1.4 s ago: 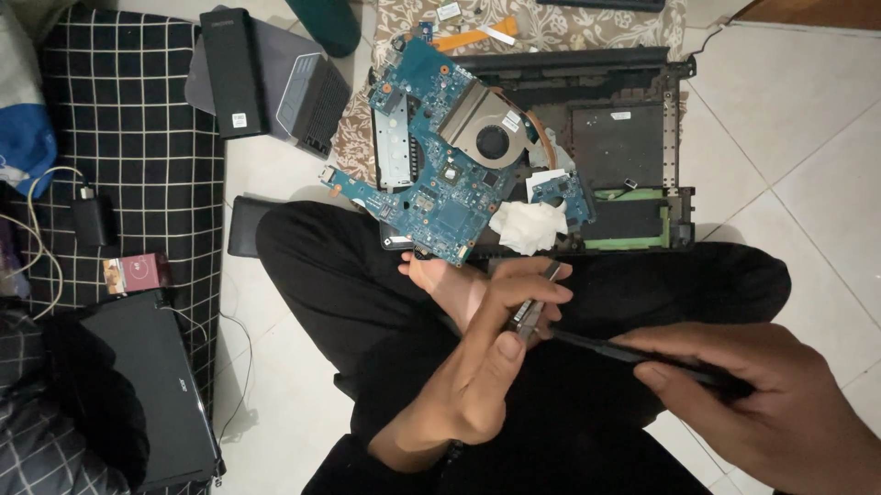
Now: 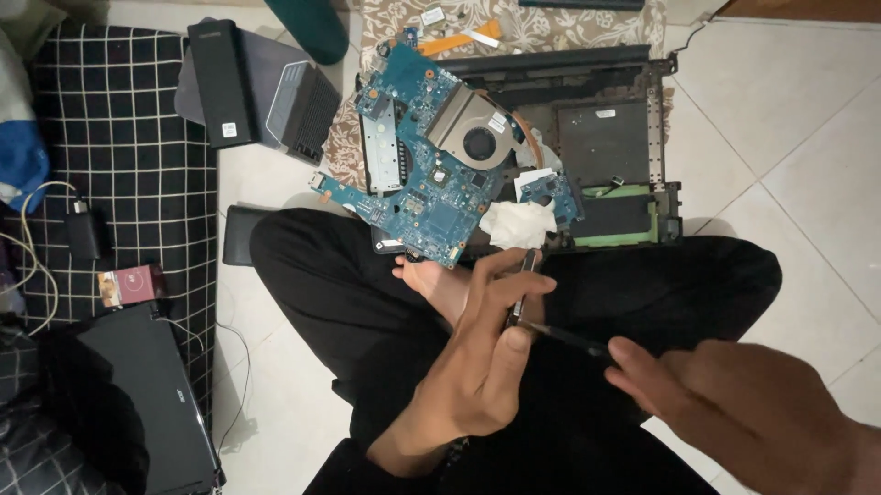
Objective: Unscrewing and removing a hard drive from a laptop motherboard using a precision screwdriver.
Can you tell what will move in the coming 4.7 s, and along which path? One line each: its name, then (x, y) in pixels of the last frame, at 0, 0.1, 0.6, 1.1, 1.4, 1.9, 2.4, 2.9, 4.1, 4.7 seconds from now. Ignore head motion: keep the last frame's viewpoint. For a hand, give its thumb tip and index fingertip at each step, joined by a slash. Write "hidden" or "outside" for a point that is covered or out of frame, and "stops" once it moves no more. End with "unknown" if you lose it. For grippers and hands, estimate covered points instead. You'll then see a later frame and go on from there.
black precision screwdriver: (606, 355) (608, 355) (629, 346) (613, 336) (621, 342) (633, 343) (623, 338) (617, 331) (620, 339) (633, 341)
slim hard drive in metal bracket: (523, 292) (526, 293) (538, 293) (523, 289) (529, 291) (537, 297) (536, 298) (532, 290) (516, 292) (572, 319)
left hand: (521, 324)/(549, 283) (525, 326)/(554, 285) (539, 324)/(559, 279) (526, 317)/(544, 279) (530, 319)/(555, 279) (538, 328)/(559, 286) (537, 326)/(560, 285) (531, 315)/(557, 281) (516, 318)/(544, 277) (567, 345)/(588, 309)
right hand: (644, 422)/(622, 338) (646, 428)/(621, 347) (640, 338)/(601, 381) (620, 367)/(609, 332) (641, 398)/(637, 327) (657, 369)/(624, 344) (637, 365)/(626, 346) (639, 352)/(628, 336) (618, 367)/(618, 328) (598, 366)/(598, 318)

